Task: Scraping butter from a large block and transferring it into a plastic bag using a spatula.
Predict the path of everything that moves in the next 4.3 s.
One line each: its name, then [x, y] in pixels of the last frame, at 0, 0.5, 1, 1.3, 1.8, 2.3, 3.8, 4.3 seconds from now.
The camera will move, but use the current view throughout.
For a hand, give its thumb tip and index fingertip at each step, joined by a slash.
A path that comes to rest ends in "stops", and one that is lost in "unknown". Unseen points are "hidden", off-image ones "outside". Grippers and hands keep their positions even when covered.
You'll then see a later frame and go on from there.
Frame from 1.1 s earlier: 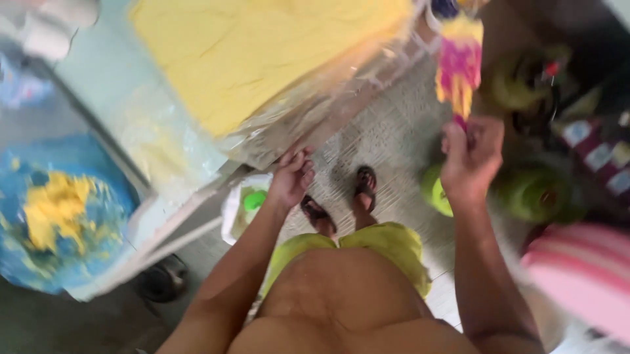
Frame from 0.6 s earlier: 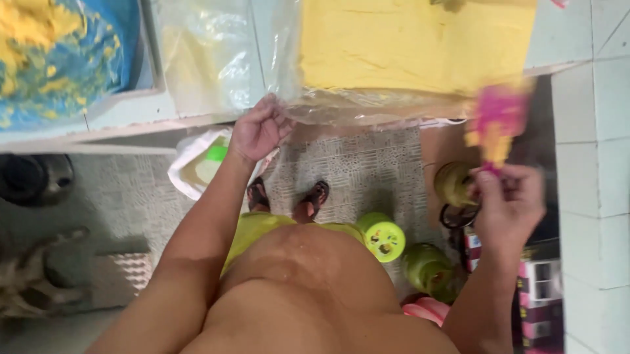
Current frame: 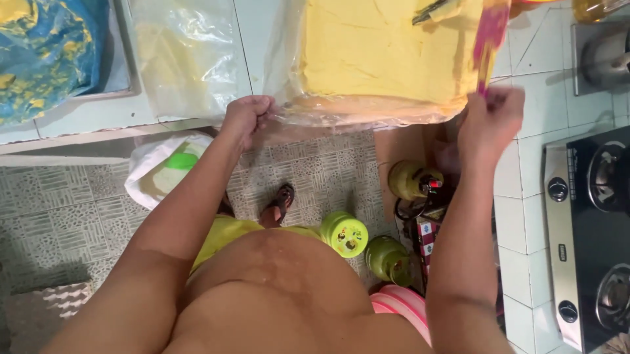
pink spatula: [486, 57] [389, 159] [298, 145] [305, 146] [294, 149] [312, 138] hidden [93, 83]
left hand: [268, 103]/[274, 103] [269, 102]/[269, 102] [278, 92]/[280, 95] [275, 94]/[280, 96] [276, 95]/[279, 94] [278, 94]/[282, 91] outside outside
right hand: [475, 99]/[486, 98] [399, 182]/[406, 181] [315, 168]/[314, 169] [316, 171]/[319, 170] [312, 170]/[314, 171] [325, 164]/[329, 161] unknown

